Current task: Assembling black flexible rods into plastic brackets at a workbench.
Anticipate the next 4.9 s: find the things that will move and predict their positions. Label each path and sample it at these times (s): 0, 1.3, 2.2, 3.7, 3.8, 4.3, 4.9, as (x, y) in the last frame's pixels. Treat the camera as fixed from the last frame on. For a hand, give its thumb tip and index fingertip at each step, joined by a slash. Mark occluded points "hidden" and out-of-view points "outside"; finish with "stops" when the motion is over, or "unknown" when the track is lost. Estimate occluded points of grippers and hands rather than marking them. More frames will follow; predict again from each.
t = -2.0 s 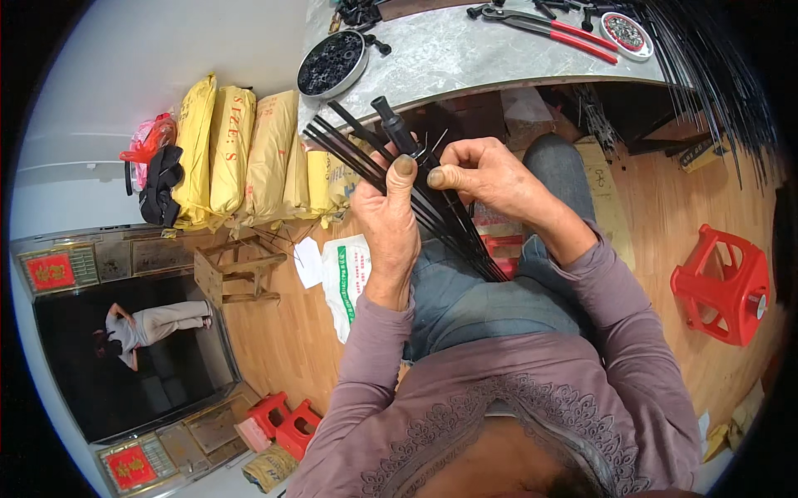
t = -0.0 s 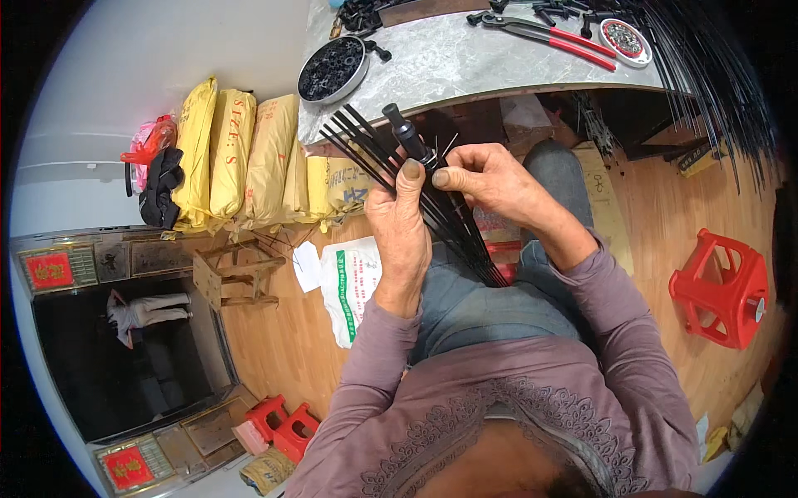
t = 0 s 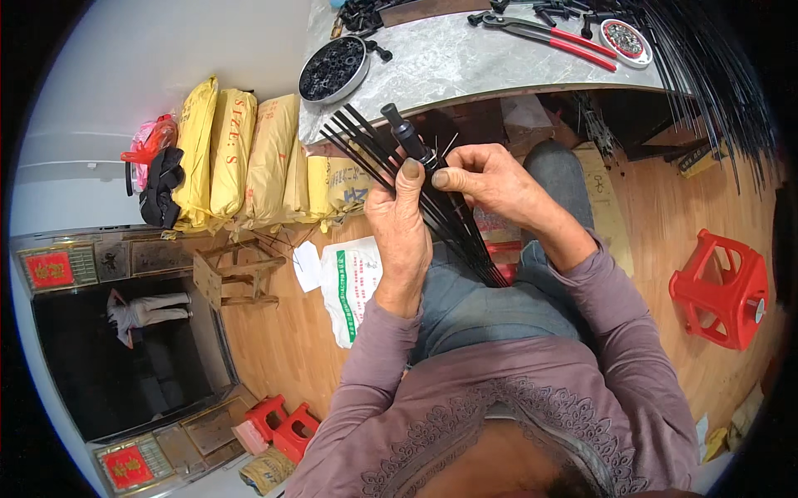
bundle of black flexible rods: (443, 212) (445, 218) (443, 214) (481, 186) (485, 188) (497, 171) (472, 204)
black plastic tubular bracket: (407, 134) (405, 131) (401, 132) (408, 7) hidden hidden hidden
thin bent metal wire: (440, 154) (439, 153) (440, 157) (480, 138) (485, 140) (504, 126) (483, 151)
left hand: (411, 163)/(412, 145) (409, 142)/(415, 133) (392, 120)/(413, 125) outside outside (482, 88)/(501, 94) (456, 158)/(469, 146)
right hand: (432, 183)/(456, 191) (430, 186)/(429, 173) (433, 185)/(433, 177) (475, 160)/(467, 163) (480, 161)/(472, 164) (497, 149)/(487, 152) (477, 177)/(462, 167)

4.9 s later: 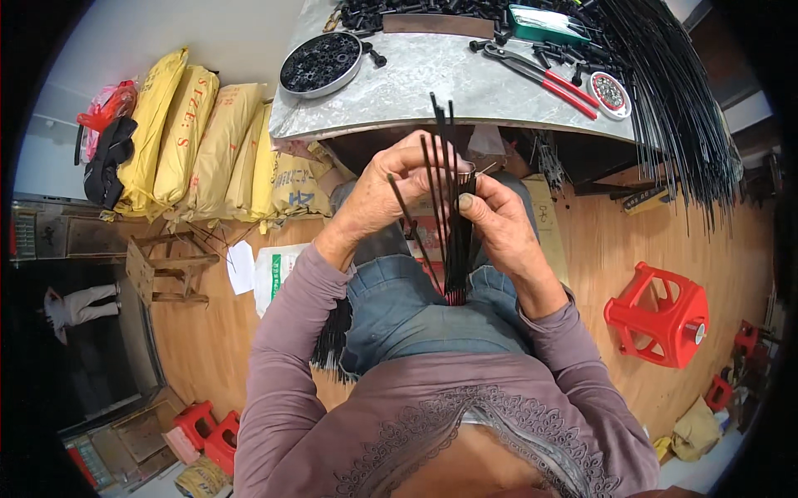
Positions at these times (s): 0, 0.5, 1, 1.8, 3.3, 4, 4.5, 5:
bundle of black flexible rods: (453, 224) (452, 226) (460, 224) (464, 221) (472, 222) (473, 226) (469, 225) (466, 231)
thin bent metal wire: (471, 174) (462, 175) (472, 170) (474, 170) (504, 165) (511, 170) (503, 168) (496, 171)
left hand: (448, 177)/(457, 167) (429, 166)/(431, 160) (396, 141)/(443, 156) (484, 177)/(489, 174) (494, 174)/(494, 167) (492, 176)/(498, 177) (480, 172)/(486, 173) (478, 186)/(480, 162)
right hand: (461, 198)/(444, 186) (455, 195)/(442, 189) (465, 187)/(454, 185) (499, 211)/(495, 205) (525, 177)/(528, 176) (526, 170)/(514, 180) (533, 176)/(518, 182) (465, 206)/(452, 200)

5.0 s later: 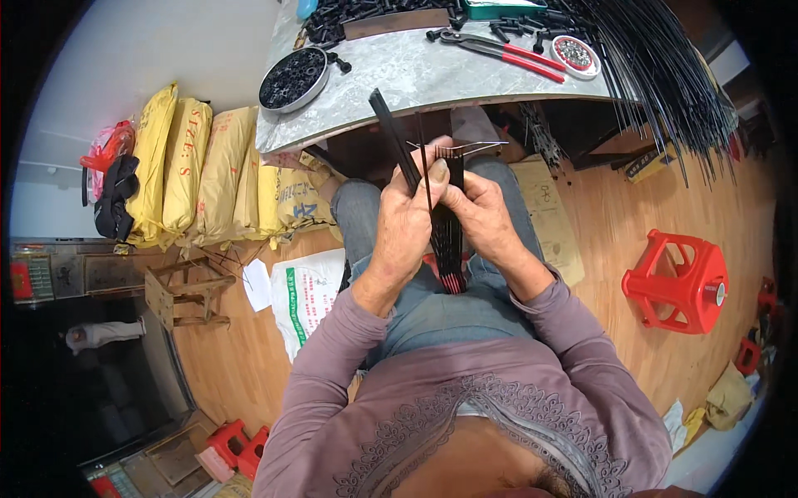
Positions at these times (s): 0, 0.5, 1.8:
bundle of black flexible rods: (441, 212) (454, 212) (477, 210)
left hand: (442, 165)/(444, 143) (448, 213)/(438, 149) (415, 4)/(400, 0)
right hand: (437, 188)/(427, 186) (445, 181)/(433, 175) (468, 185)/(451, 191)

